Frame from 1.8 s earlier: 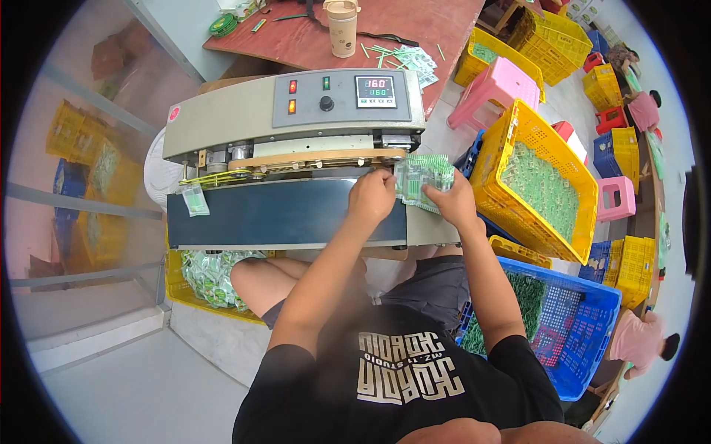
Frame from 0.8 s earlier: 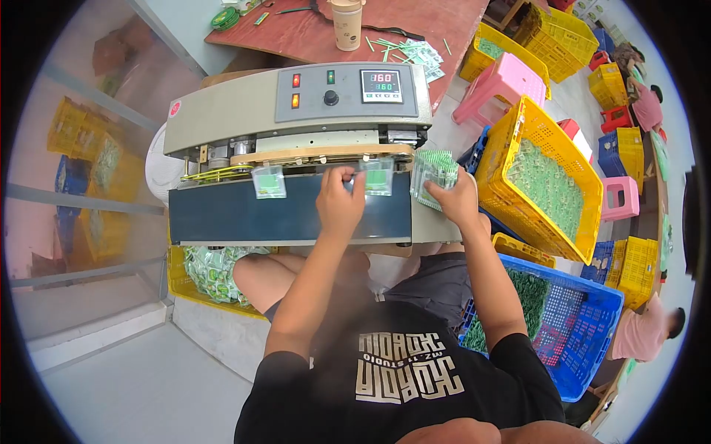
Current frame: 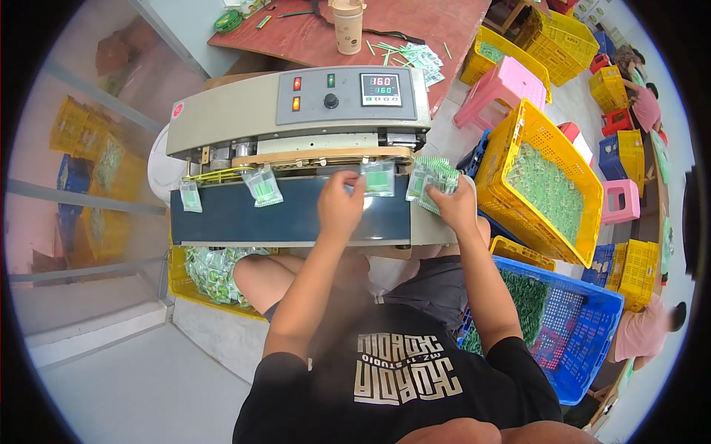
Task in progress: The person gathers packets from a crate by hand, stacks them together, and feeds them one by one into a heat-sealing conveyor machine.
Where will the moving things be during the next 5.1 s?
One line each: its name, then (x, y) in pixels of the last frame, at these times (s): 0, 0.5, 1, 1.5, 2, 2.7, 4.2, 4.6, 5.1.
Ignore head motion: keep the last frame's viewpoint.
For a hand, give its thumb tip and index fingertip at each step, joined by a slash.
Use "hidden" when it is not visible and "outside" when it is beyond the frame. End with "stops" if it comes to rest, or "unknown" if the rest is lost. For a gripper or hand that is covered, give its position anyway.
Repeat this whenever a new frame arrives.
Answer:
clear and green packet: (378, 179) (302, 181) (302, 181) (302, 181) hidden hidden hidden hidden hidden
clear and green packet: hidden (413, 177) (346, 179) (346, 179) (346, 179) hidden hidden hidden hidden
clear and green packet: hidden hidden hidden (371, 179) (295, 182) (295, 182) hidden hidden hidden
clear and green packet: hidden hidden hidden hidden (401, 178) (297, 182) hidden hidden hidden
clear and green packet: hidden hidden hidden hidden hidden hidden (398, 177) (332, 182) (332, 182)
left hand: (367, 181)/(361, 183) (402, 178)/(397, 181) (399, 184)/(393, 181) (356, 178)/(350, 177) (392, 178)/(387, 184) (409, 181)/(404, 182) (386, 180)/(379, 182) (407, 182)/(401, 179) (366, 177)/(358, 177)
right hand: (430, 187)/(437, 177) (426, 184)/(435, 172) (421, 185)/(430, 174) (428, 183)/(437, 168) (422, 185)/(433, 163) (428, 186)/(437, 166) (423, 182)/(428, 165) (422, 179)/(430, 159) (426, 179)/(429, 166)

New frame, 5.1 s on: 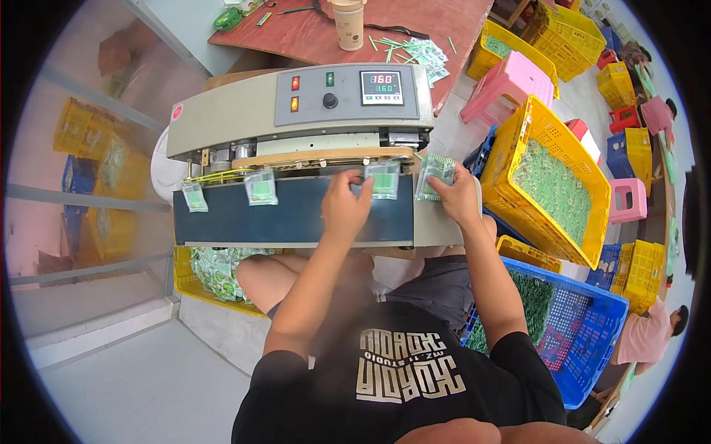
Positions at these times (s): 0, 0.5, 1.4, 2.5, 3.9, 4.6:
clear and green packet: (382, 180) (304, 183) (304, 183) hidden hidden hidden
left hand: (367, 178)/(360, 177) (405, 178)/(401, 181) (408, 175)/(403, 180) (268, 277)/(269, 276) (272, 268)/(263, 270) (275, 268)/(263, 268)
right hand: (430, 179)/(433, 166) (422, 178)/(426, 166) (418, 173)/(422, 167) (467, 257)/(472, 258) (534, 338)/(553, 329) (535, 335)/(546, 324)

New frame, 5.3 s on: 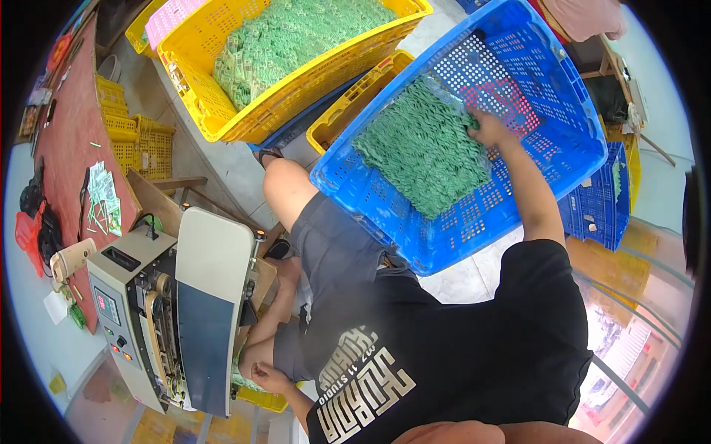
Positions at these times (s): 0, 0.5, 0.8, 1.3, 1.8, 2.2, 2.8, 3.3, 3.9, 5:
stack of green packets: hidden hidden (478, 129) (493, 119) (503, 118) (416, 160) (203, 291) (203, 279) (200, 265) (198, 268)
left hand: (257, 364)/(255, 365) (257, 361)/(255, 363) (257, 362)/(254, 363) (257, 361)/(254, 362) (256, 362)/(253, 362) (274, 344)/(256, 341) (236, 285)/(173, 279) (216, 289)/(177, 271) (208, 272)/(193, 265) (205, 274)/(190, 270)
right hand: (470, 132)/(467, 110) (467, 133)/(466, 110) (479, 134)/(474, 114) (495, 118)/(495, 105) (505, 119)/(502, 106) (421, 162)/(411, 141) (199, 316)/(191, 291) (214, 277)/(201, 267) (401, 155)/(398, 149) (463, 108)/(464, 113)

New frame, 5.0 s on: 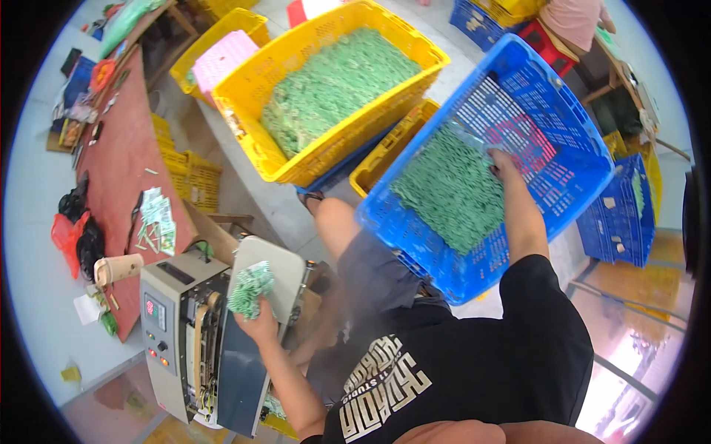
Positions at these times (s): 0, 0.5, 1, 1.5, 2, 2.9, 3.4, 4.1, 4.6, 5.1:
stack of green packets: (250, 290) (251, 290) (249, 292) (246, 285) (246, 287) (261, 305) (261, 294) (262, 294) (258, 298) (257, 306)
left hand: (257, 296)/(242, 291) (260, 296)/(245, 285) (261, 296)/(243, 288) (258, 295)/(241, 286) (258, 295)/(240, 285) (277, 300)/(261, 289) (273, 297)/(256, 286) (275, 297)/(250, 283) (272, 302)/(252, 292) (261, 316)/(236, 304)
right hand: (486, 148)/(488, 152) (490, 152)/(498, 156) (681, 193)/(657, 144) (567, 318)/(504, 288) (423, 282)/(423, 254) (350, 258)/(331, 223) (298, 294)/(259, 243) (277, 309)/(248, 282) (279, 315)/(249, 284) (271, 312)/(243, 295)

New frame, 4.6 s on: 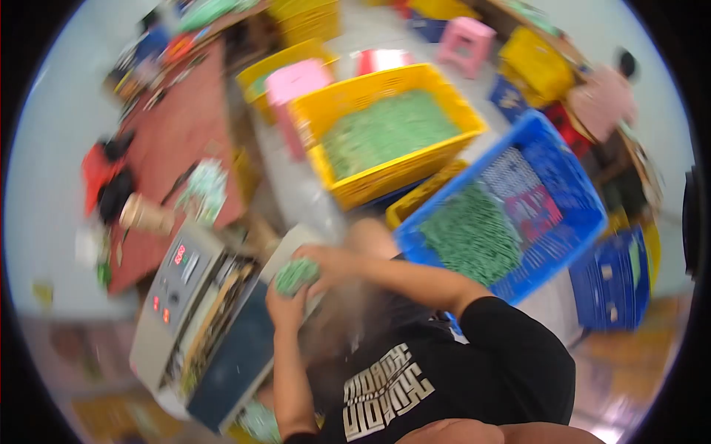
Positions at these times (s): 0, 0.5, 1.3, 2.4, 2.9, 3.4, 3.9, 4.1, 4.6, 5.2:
stack of green packets: (297, 276) (297, 280) (296, 270) (275, 260) (274, 260) (270, 265) stops
clear and green packet: hidden hidden hidden (222, 321) (171, 416) (171, 416) (171, 416) (171, 416) hidden hidden
clear and green packet: hidden hidden hidden hidden hidden (176, 371) (164, 399) (164, 399) (164, 399) hidden
clear and green packet: hidden hidden hidden hidden hidden hidden (264, 276) (254, 292) (223, 340) (223, 340)
left hand: (307, 284)/(291, 271) (297, 291)/(279, 271) (300, 282)/(283, 271) (244, 305)/(245, 307) (257, 281)/(258, 283) (231, 316)/(232, 318) (254, 286)/(257, 288) (243, 305)/(245, 307) (259, 280)/(261, 281) (241, 314)/(239, 316)
right hand: (313, 295)/(294, 260) (307, 290)/(288, 266) (306, 280)/(293, 261) (274, 264)/(275, 253) (273, 265)/(274, 252) (269, 271)/(270, 257) stops

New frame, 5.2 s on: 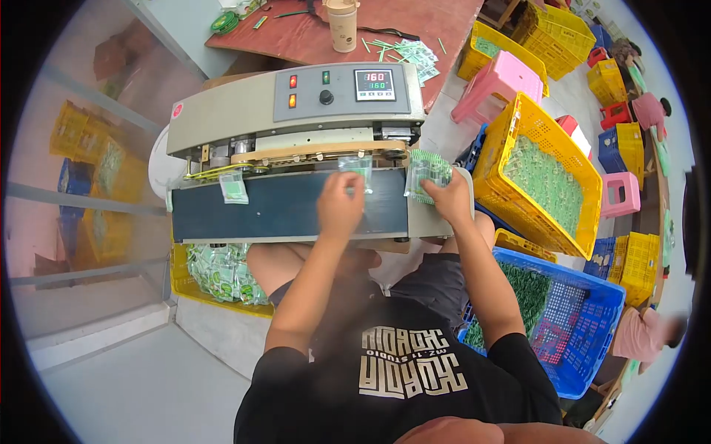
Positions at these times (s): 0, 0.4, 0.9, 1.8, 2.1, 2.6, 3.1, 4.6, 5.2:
clear and green packet: (355, 174) (292, 178) (292, 178) hidden hidden hidden hidden hidden hidden
clear and green packet: hidden hidden hidden (404, 172) (360, 170) (360, 170) (360, 170) hidden hidden
clear and green packet: hidden hidden hidden hidden hidden (399, 170) (323, 175) hidden hidden
left hand: (364, 179)/(357, 178) (398, 174)/(393, 176) (396, 176)/(390, 174) (391, 171)/(384, 172) (371, 181)/(361, 178) (388, 172)/(383, 176) (403, 174)/(397, 172) (321, 223)/(315, 213) (410, 276)/(412, 257)
right hand: (424, 181)/(430, 170) (424, 178)/(430, 169) (417, 178)/(421, 167) (419, 175)/(431, 164) (424, 175)/(432, 167) (418, 174)/(427, 163) (417, 172)/(425, 161) (467, 263)/(471, 257) (540, 312)/(556, 309)

